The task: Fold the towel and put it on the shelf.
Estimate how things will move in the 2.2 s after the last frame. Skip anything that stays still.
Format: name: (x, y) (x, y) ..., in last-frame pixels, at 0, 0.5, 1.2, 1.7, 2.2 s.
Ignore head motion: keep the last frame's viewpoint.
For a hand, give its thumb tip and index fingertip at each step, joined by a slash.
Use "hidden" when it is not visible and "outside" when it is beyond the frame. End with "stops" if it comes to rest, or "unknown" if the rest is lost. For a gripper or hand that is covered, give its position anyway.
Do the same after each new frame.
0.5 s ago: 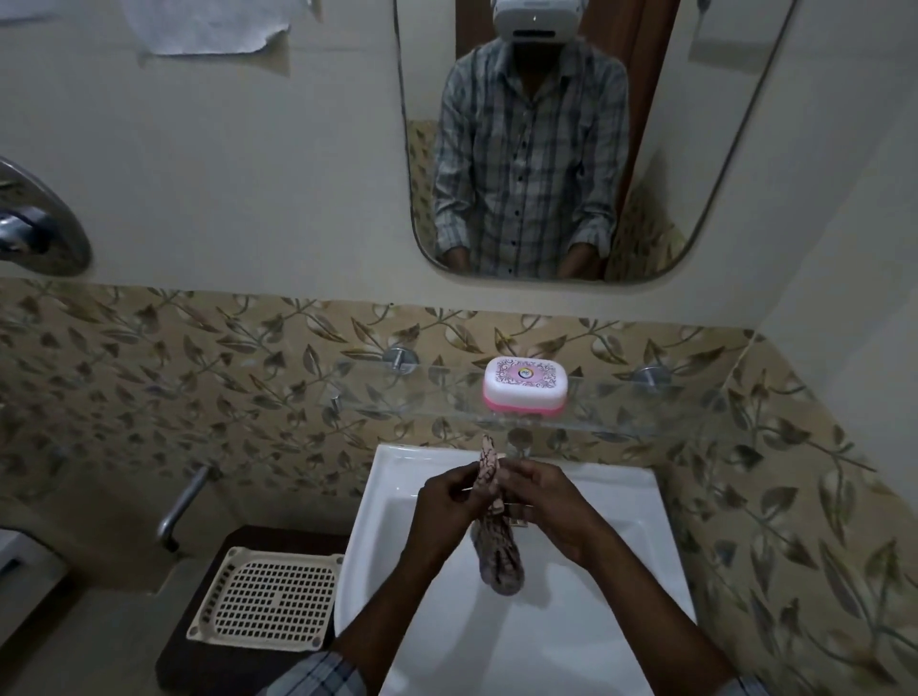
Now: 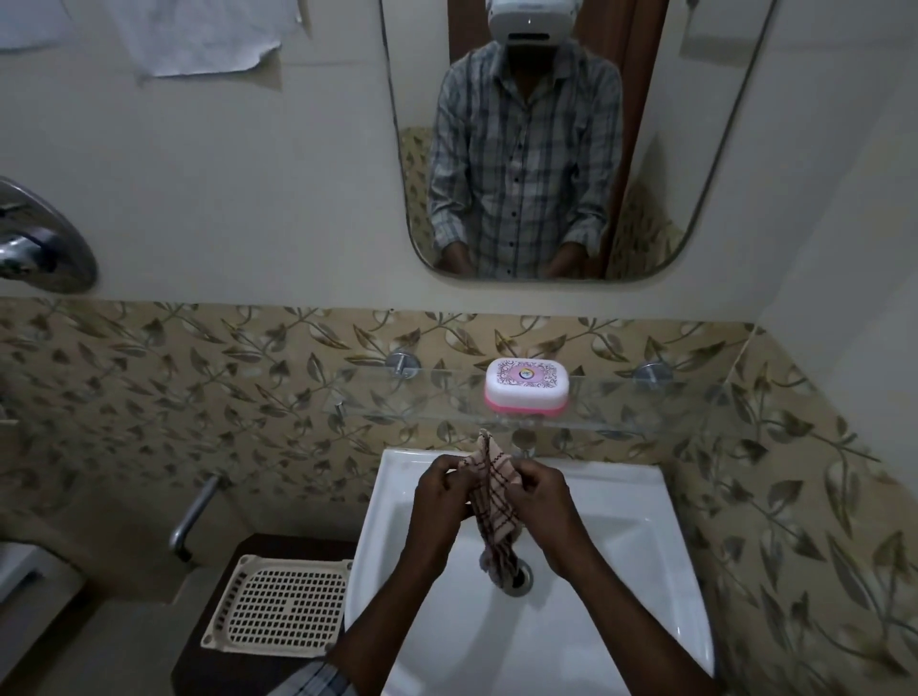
pink plaid towel: (496, 509) (466, 503) (481, 498) (499, 516) (505, 512)
left hand: (478, 465)/(480, 474) (423, 454)/(423, 439) (430, 451)/(434, 458) (497, 470)/(503, 500) (495, 487)/(474, 442)
right hand: (504, 487)/(488, 469) (545, 480)/(532, 463) (539, 475)/(545, 471) (508, 470)/(498, 471) (507, 474)/(522, 488)

